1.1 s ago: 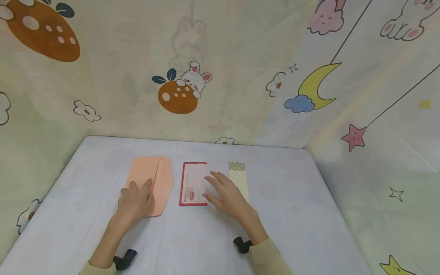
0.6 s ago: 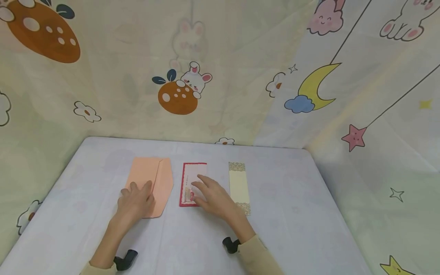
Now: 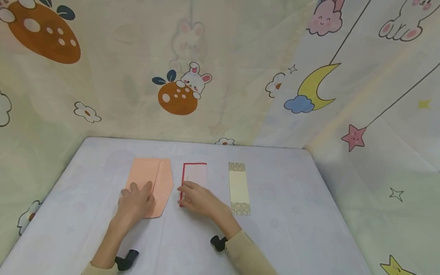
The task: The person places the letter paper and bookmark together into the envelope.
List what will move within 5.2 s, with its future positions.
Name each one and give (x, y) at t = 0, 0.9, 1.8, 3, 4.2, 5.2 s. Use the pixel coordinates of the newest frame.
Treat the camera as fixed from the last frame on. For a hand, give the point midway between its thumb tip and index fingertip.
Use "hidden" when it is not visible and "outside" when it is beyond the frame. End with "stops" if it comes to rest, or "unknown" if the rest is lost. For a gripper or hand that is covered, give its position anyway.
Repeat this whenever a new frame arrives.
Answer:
left hand: (150, 191) (151, 191) (153, 195) (151, 211) stops
right hand: (179, 198) (165, 203) (166, 204) (167, 201) (191, 189) (205, 181)

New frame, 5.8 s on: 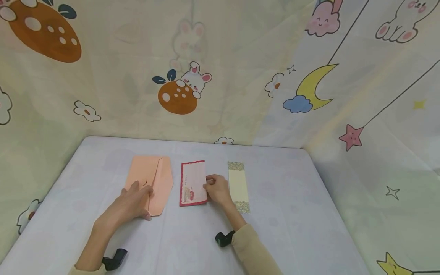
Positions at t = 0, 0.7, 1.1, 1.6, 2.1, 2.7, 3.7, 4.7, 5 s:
red-bordered letter paper: (193, 183) (192, 183) (192, 182) (190, 181) (186, 180) (181, 181) (173, 181) (169, 182) (167, 182)
right hand: (206, 183) (205, 184) (204, 183) (203, 182) (199, 181) (194, 181) (187, 182) (182, 183) (181, 182)

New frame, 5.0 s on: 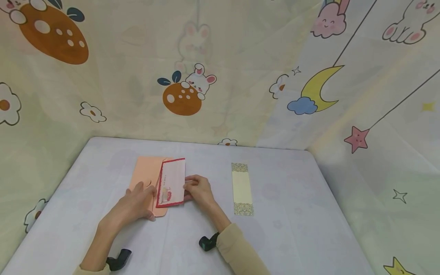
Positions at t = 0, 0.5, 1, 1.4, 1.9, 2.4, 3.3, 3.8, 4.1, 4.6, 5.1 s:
red-bordered letter paper: (171, 183) (169, 184) (168, 184) (167, 184) (165, 184) (163, 184) (162, 184) (160, 184) (159, 184) stops
right hand: (185, 183) (181, 185) (178, 186) (175, 186) (173, 184) (170, 185) (166, 185) (163, 186) (161, 186) stops

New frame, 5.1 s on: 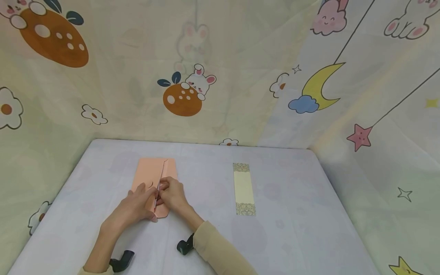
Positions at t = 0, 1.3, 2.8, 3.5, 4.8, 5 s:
cream bookmark with patterned ends: (244, 189) (244, 189) (244, 189) (243, 189) (238, 190) (235, 190)
right hand: (160, 188) (195, 194) (245, 195) (247, 198) (247, 193) (245, 193)

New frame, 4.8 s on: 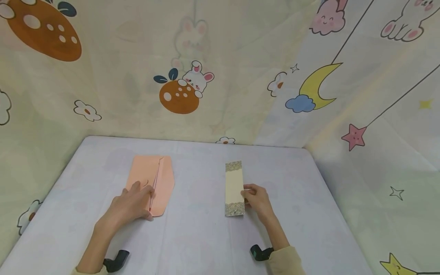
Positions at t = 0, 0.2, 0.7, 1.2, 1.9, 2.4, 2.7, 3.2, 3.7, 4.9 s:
cream bookmark with patterned ends: (234, 189) (232, 189) (228, 185) (222, 185) (215, 186) (209, 186) (207, 186) (202, 186) (197, 185) (183, 185)
right hand: (244, 191) (242, 192) (239, 189) (232, 189) (226, 189) (219, 189) (216, 189) (211, 189) (207, 187) (192, 187)

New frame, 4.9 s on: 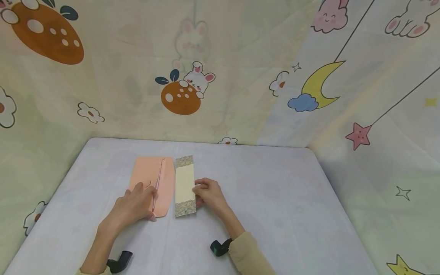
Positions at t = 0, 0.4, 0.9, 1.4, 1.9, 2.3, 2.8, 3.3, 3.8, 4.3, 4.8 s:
cream bookmark with patterned ends: (185, 186) (180, 185) (174, 184) (169, 184) (167, 185) (167, 185) (167, 185) (165, 186) (163, 185) stops
right hand: (194, 188) (189, 187) (183, 187) (177, 188) (175, 189) (175, 189) (175, 190) (171, 190) (169, 190) (165, 190) (162, 191)

